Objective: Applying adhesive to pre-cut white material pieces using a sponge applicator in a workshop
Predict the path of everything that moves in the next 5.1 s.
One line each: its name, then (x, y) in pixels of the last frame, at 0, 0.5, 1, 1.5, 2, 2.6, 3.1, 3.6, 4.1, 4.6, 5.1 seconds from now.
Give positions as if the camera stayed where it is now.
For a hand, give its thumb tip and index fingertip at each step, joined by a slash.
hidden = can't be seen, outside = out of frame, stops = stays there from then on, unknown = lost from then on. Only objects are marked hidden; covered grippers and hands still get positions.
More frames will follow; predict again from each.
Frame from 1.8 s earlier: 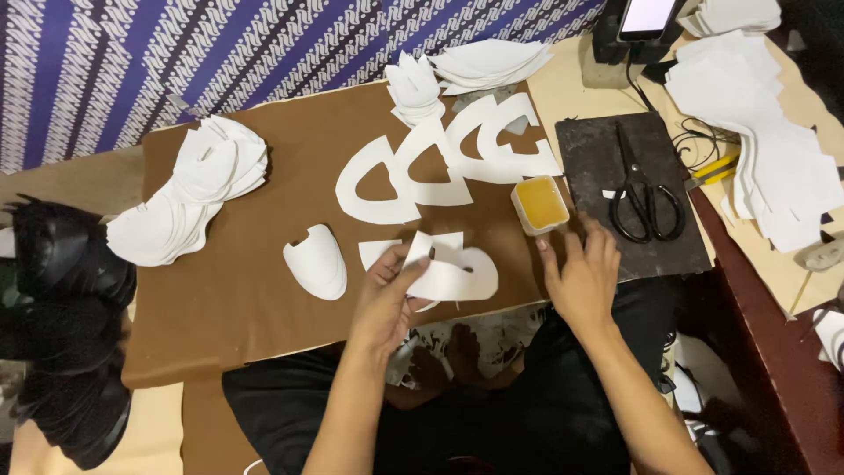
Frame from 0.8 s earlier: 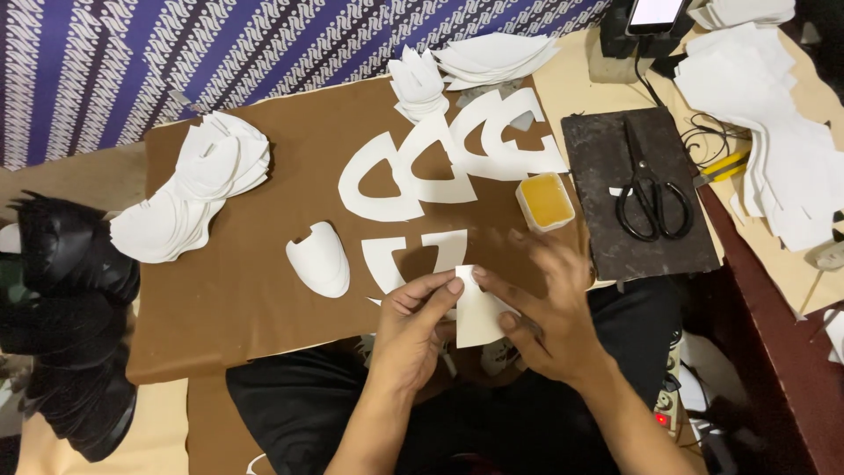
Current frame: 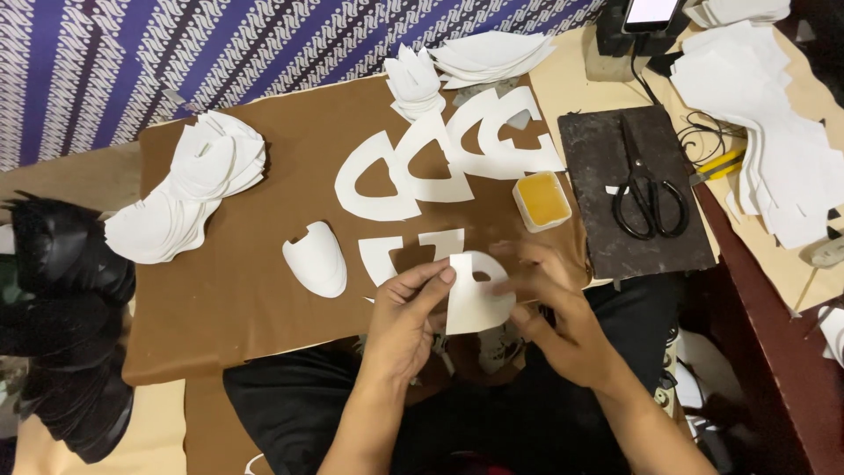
white U-shaped material piece: (472, 303) (469, 271) (473, 299) (472, 298) (473, 301) (472, 295) (459, 284) (466, 284) (484, 290) (481, 301) (481, 304)
small square tub of yellow adhesive: (541, 201) (541, 201) (541, 201) (541, 201) (541, 201) (541, 201) (544, 199) (562, 237) (571, 238) stops
left hand: (449, 273)/(452, 262) (467, 283)/(473, 275) (461, 271)/(464, 266) (466, 266)/(473, 265) (472, 271)/(476, 261) (469, 279)/(469, 264) (443, 261)/(441, 251) (455, 262)/(452, 249) (476, 274)/(477, 260) (478, 286)/(484, 270) (476, 286)/(484, 275)
right hand: (514, 306)/(489, 293) (487, 290)/(478, 245) (491, 303)/(474, 276) (482, 303)/(474, 261) (489, 319)/(484, 278) (493, 307)/(499, 286) (527, 227)/(602, 173) (548, 261)/(622, 223) (553, 306)/(555, 261) (516, 340)/(492, 291) (507, 345)/(494, 295)

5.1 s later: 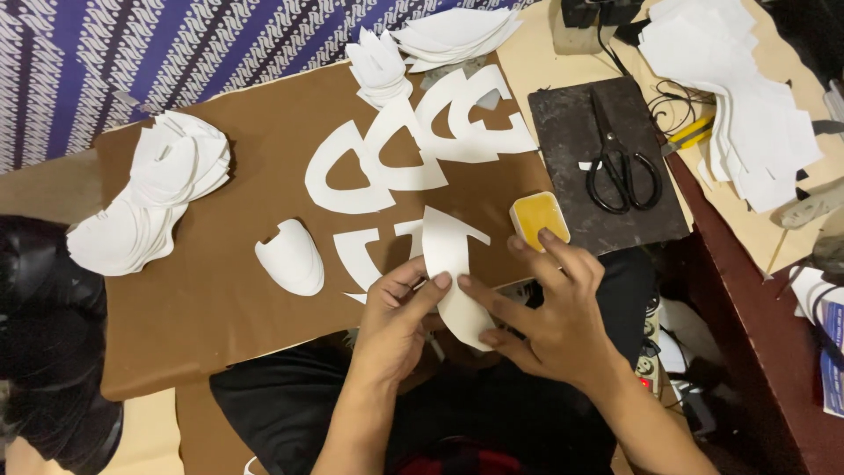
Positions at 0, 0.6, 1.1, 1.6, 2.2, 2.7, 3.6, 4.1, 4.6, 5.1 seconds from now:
white U-shaped material piece: (452, 293) (456, 268) (435, 243) (448, 245) (461, 236) (494, 257) (494, 274) (492, 281) (488, 278) (489, 272)
left hand: (447, 275)/(455, 263) (447, 245)/(452, 231) (436, 250)/(434, 236) (443, 252)/(444, 236) (459, 248)/(460, 232) (490, 259)/(494, 243) (487, 257)/(498, 248) (490, 268)/(497, 252) (486, 267)/(494, 256) (488, 268)/(493, 259)
right hand: (479, 333)/(464, 283) (483, 297)/(495, 249) (522, 251)/(538, 213) (532, 254)/(538, 232) (547, 271)/(558, 248) (548, 284)/(511, 244) (505, 294)/(514, 253) (507, 304)/(504, 272) (502, 310)/(500, 279) (502, 315)/(502, 293)

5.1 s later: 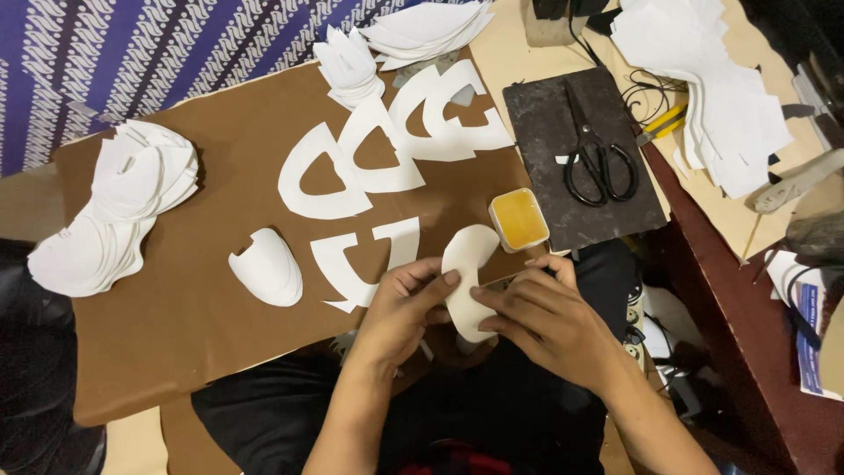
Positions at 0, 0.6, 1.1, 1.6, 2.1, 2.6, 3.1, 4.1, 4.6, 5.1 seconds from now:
white U-shaped material piece: (464, 277) (461, 279) (450, 268) (416, 250) (415, 246) (440, 259) (448, 264) (438, 253) (432, 250) (440, 253)
left hand: (463, 272)/(469, 262) (463, 272)/(469, 261) (455, 269)/(459, 257) (420, 272)/(418, 247) (423, 262)/(424, 239) (453, 285)/(452, 254) (459, 293)/(462, 263) (437, 266)/(440, 238) (446, 280)/(443, 257) (432, 278)/(437, 267)
right hand: (479, 320)/(477, 298) (481, 319)/(476, 294) (472, 314)/(469, 274) (514, 259)/(521, 222) (522, 268)/(530, 235) (546, 316)/(507, 269) (515, 335)/(475, 265) (473, 304)/(469, 249) (459, 287)/(448, 260) (463, 306)/(458, 278)

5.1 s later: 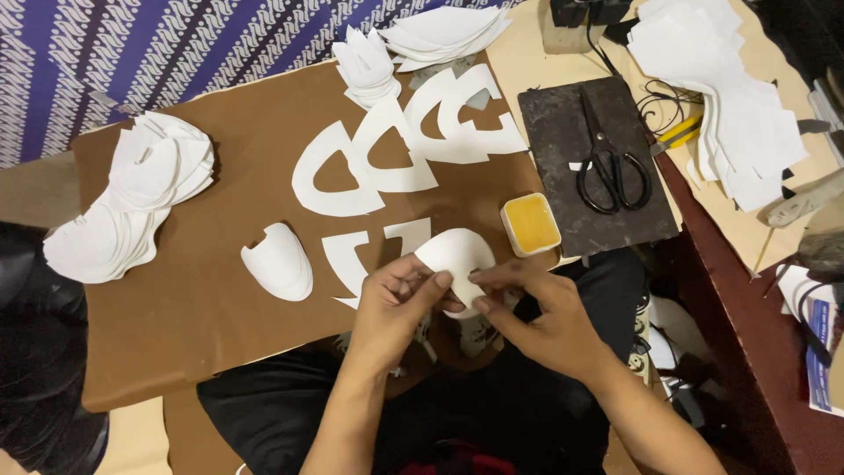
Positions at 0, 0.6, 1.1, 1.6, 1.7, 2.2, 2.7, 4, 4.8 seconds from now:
white U-shaped material piece: (455, 255) (454, 256) (458, 259) (456, 258) (455, 253) (475, 265) (492, 239) (424, 166) (432, 162)
left hand: (446, 279)/(450, 269) (447, 291)/(451, 271) (451, 297)/(454, 278) (453, 295)/(455, 275) (448, 291)/(452, 275) (430, 259)/(435, 249) (435, 218)/(432, 210) (399, 126)/(394, 121) (407, 165)/(405, 161)
right hand: (476, 308)/(473, 280) (485, 307)/(481, 299) (501, 306)/(493, 308) (514, 310)/(473, 297) (503, 318)/(474, 310) (490, 266)/(509, 193) (524, 215)/(594, 162) (448, 176)/(501, 146) (455, 210)/(487, 170)

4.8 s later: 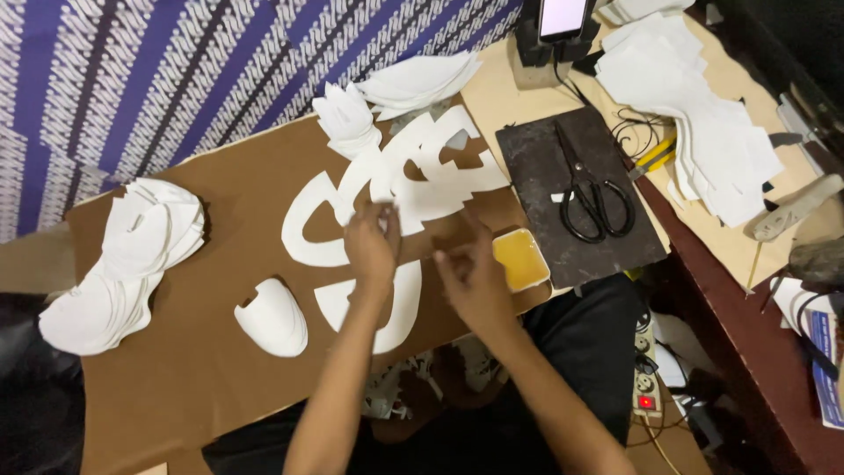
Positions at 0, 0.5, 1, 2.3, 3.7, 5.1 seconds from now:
white U-shaped material piece: (393, 330) (345, 314) (410, 348) (417, 340) (471, 374) (462, 368)
left hand: (394, 210)/(392, 206) (422, 304)/(400, 287) (377, 306)/(353, 289) (383, 309)/(387, 303) (460, 330)/(465, 320) (452, 341)/(464, 325)
right hand: (443, 256)/(472, 213) (509, 290)/(521, 258) (519, 302)/(529, 280) (526, 307)/(540, 286) (499, 373)/(467, 328) (488, 356)/(465, 325)

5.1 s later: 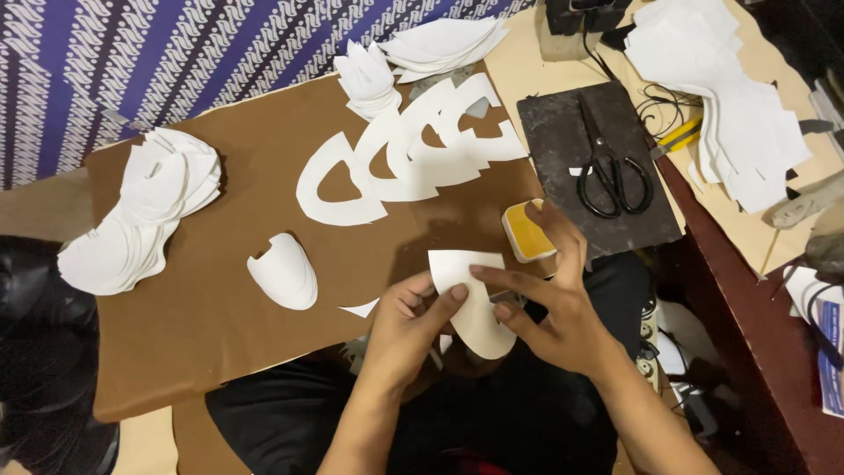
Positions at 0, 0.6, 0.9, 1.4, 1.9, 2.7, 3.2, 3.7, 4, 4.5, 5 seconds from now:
white U-shaped material piece: (472, 313) (461, 305) (464, 297) (467, 303) (463, 307) (458, 302) (467, 298) (464, 304) (467, 289) (429, 306) (434, 296)
left hand: (463, 288)/(475, 276) (446, 274)/(459, 265) (447, 271)/(460, 255) (464, 287)/(469, 269) (456, 279)/(464, 270) (452, 282)/(466, 272) (457, 290)/(470, 285) (457, 288)/(473, 285) (464, 306)/(469, 296) (411, 283)/(412, 268) (421, 283)/(427, 273)
right hand: (499, 302)/(478, 272) (503, 332)/(477, 311) (489, 313)/(493, 270) (501, 321)/(480, 283) (492, 329)/(476, 305) (488, 334)/(478, 311) (489, 335)/(492, 311) (485, 345)/(473, 308) (486, 339)/(477, 305) (530, 328)/(554, 256) (526, 262)/(535, 231)

